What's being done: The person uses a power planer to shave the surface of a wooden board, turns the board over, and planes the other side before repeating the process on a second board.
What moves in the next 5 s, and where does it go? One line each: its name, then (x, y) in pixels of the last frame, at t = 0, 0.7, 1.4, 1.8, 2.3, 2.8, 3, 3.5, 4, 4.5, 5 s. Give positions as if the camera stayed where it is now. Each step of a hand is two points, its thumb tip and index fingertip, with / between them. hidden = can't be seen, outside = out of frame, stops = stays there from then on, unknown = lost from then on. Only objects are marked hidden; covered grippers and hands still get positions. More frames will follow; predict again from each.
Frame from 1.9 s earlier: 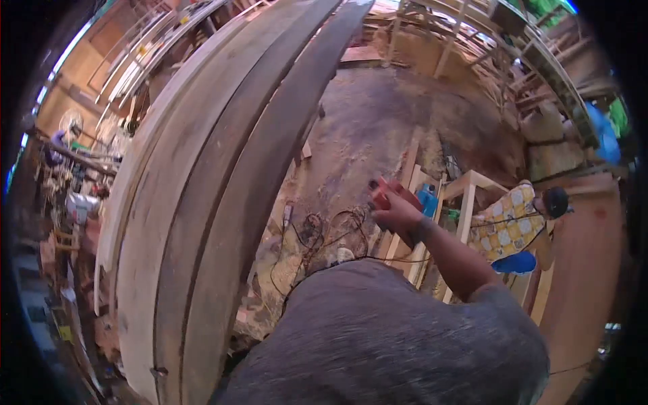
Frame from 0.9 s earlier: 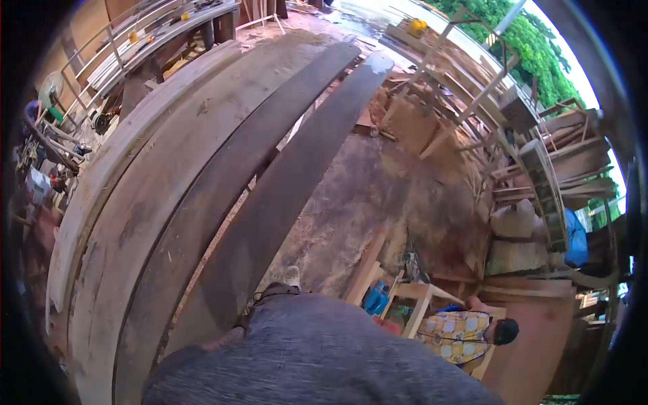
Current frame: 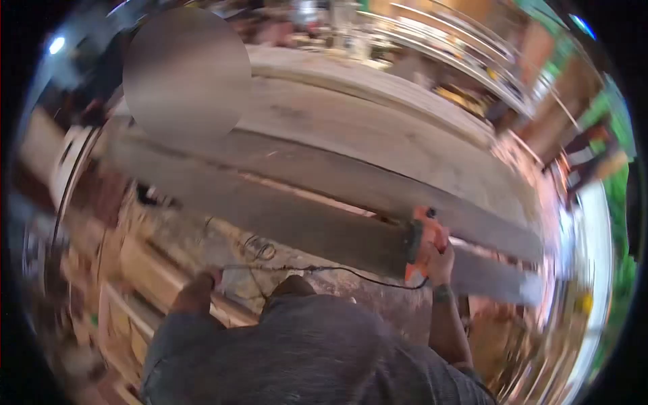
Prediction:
orange corded power planer: (423, 244) (419, 237) (422, 237) (453, 234) (489, 246) (501, 258) (506, 269) (512, 277) (545, 295) stops
left hand: (222, 267)/(219, 263) (269, 321)/(268, 316) (288, 319)/(279, 316) (333, 335)/(323, 335) (370, 342)/(361, 343) (423, 357)/(417, 360) (425, 362)/(422, 367) (449, 380)/(444, 382) (463, 372)/(457, 373) (476, 360)/(472, 360) (471, 363)/(467, 366)
right hand: (431, 243)/(435, 238) (427, 231)/(432, 222) (424, 235)/(429, 225) (451, 232)/(453, 218) (486, 257)/(486, 247) (503, 260)/(495, 252) (511, 268)/(507, 264) (517, 268)/(513, 272) (552, 298)/(547, 294) (551, 300)/(548, 292) (546, 299)/(540, 293)

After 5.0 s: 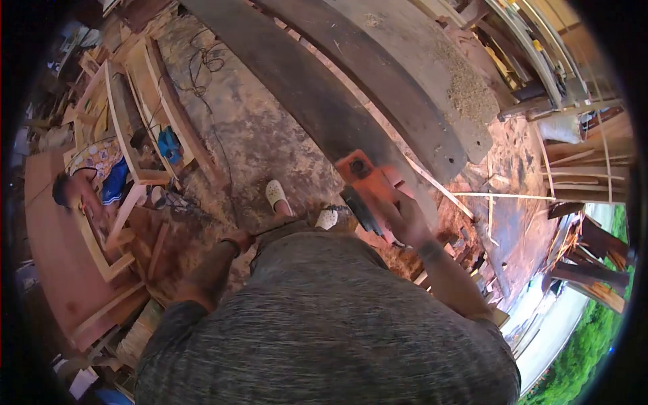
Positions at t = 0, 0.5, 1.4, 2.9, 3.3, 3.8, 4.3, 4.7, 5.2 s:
orange corded power planer: (372, 194) (333, 145) (238, 52) (366, 136) (258, 44) (264, 49) (400, 198) (407, 216) (314, 95)
left hand: (253, 240)/(251, 242) (247, 235)/(246, 233) (228, 222)/(229, 222) (244, 207)/(241, 209) (225, 212)/(224, 217) (218, 207)/(214, 203) (399, 172)/(388, 162) (395, 195)/(393, 189) (277, 103)/(277, 90)
right hand: (380, 205)/(382, 190) (332, 138)/(338, 147) (226, 34)/(238, 39) (375, 156)/(369, 147) (253, 25)/(256, 33) (262, 33)/(262, 39) (413, 199)/(412, 201) (418, 222)/(417, 215) (315, 83)/(323, 89)

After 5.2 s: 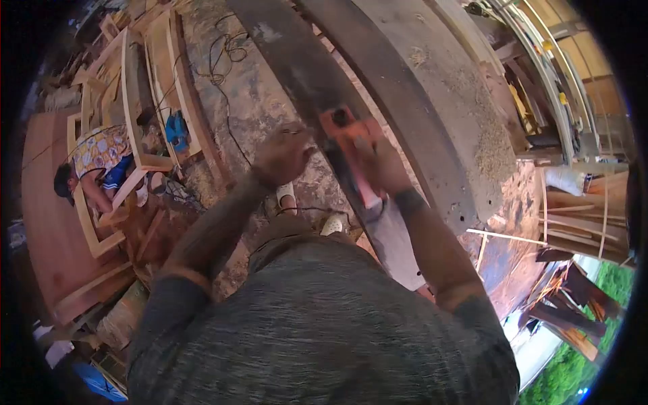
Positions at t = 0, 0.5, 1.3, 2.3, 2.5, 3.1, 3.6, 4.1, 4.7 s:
orange corded power planer: (352, 152) (278, 49) (423, 264) (291, 46) (293, 44) (428, 239) (361, 106) (307, 40) (408, 272)
left hand: (310, 148)/(313, 134) (234, 208)/(234, 202) (420, 245)/(425, 237) (231, 241)/(226, 238) (231, 231)/(224, 229) (285, 212)/(282, 209) (259, 218)/(251, 220) (241, 156)/(240, 153) (403, 256)/(409, 247)
right hand: (357, 142)/(361, 144) (266, 35)/(269, 28) (437, 270)/(435, 260) (284, 29)/(283, 23) (282, 31)/(280, 28) (442, 257)/(442, 249) (369, 86)/(367, 95) (303, 23)/(298, 24) (408, 288)/(412, 274)

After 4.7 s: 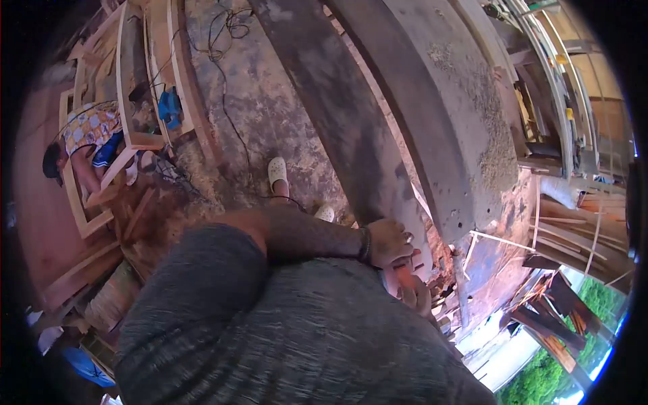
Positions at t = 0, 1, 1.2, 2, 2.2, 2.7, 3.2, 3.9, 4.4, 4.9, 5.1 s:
orange corded power planer: (402, 275) (300, 75) (360, 175) (323, 106) (291, 54) outside (381, 187) (350, 95) outside (325, 53) (393, 178)
left hand: (399, 260)/(406, 251) (306, 38)/(299, 37) (363, 142)/(352, 139) (256, 131)/(245, 130) (227, 180)/(220, 178) (224, 193)/(219, 195) (256, 155)/(249, 160) (264, 146)/(255, 148) (217, 150)/(211, 159) (243, 137)/(237, 143) (273, 84)/(284, 96)
right hand: (401, 291)/(406, 277) (300, 54)/(302, 55) (371, 187)/(370, 169) (327, 104)/(333, 98) (285, 35)/(297, 37) outside (396, 205)/(393, 202) (364, 96)/(364, 108) outside (336, 42)/(333, 43) (410, 197)/(407, 190)

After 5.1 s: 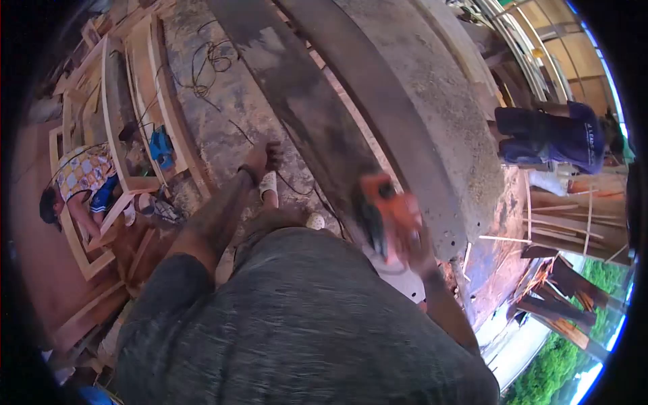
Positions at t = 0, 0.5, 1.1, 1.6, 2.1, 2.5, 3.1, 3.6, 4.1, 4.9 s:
orange corded power planer: (389, 219) (393, 212) (304, 66) (263, 10) (391, 201) (405, 241) (315, 72) (394, 261) (382, 222) (347, 190)
left hand: (268, 135)/(279, 145) (278, 123)/(295, 130) (226, 204)/(224, 201) (224, 197)/(227, 190) (272, 111)/(279, 121) (293, 103)/(276, 119) (256, 144)/(271, 156) (308, 130)/(302, 138) (285, 146)/(288, 157) (273, 160)/(282, 172)
right hand: (406, 234)/(402, 227) (408, 232)/(412, 220) (311, 42)/(301, 47) outside (408, 216)/(404, 212) (415, 264)/(420, 251) (311, 52)/(305, 58) (410, 283)/(408, 266) (400, 235)/(397, 228) (364, 196)/(362, 185)

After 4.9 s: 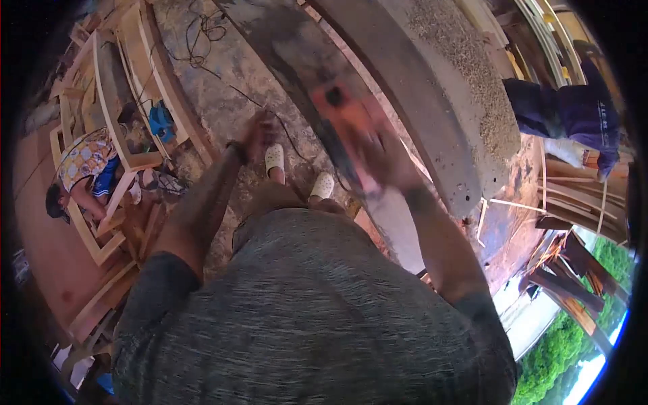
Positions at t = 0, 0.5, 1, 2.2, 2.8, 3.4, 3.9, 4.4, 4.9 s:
orange corded power planer: (347, 132) (394, 227) (274, 56) (356, 163) (285, 82) (221, 9) (333, 119) (394, 188) (254, 13)
left hand: (265, 109)/(277, 121) (289, 101)/(296, 109) (227, 183)/(226, 181) (245, 173)/(239, 173) (237, 174)/(234, 174) (223, 183)/(225, 180) (245, 137)/(247, 143) (263, 77)/(284, 87) (223, 116)/(223, 127)
right hand: (366, 137)/(364, 127) (411, 260)/(416, 235) (268, 35)/(276, 28) (376, 184)/(373, 161) (298, 67)/(303, 85) outside (350, 126)/(351, 120) (412, 205)/(406, 197) outside/(262, 10)

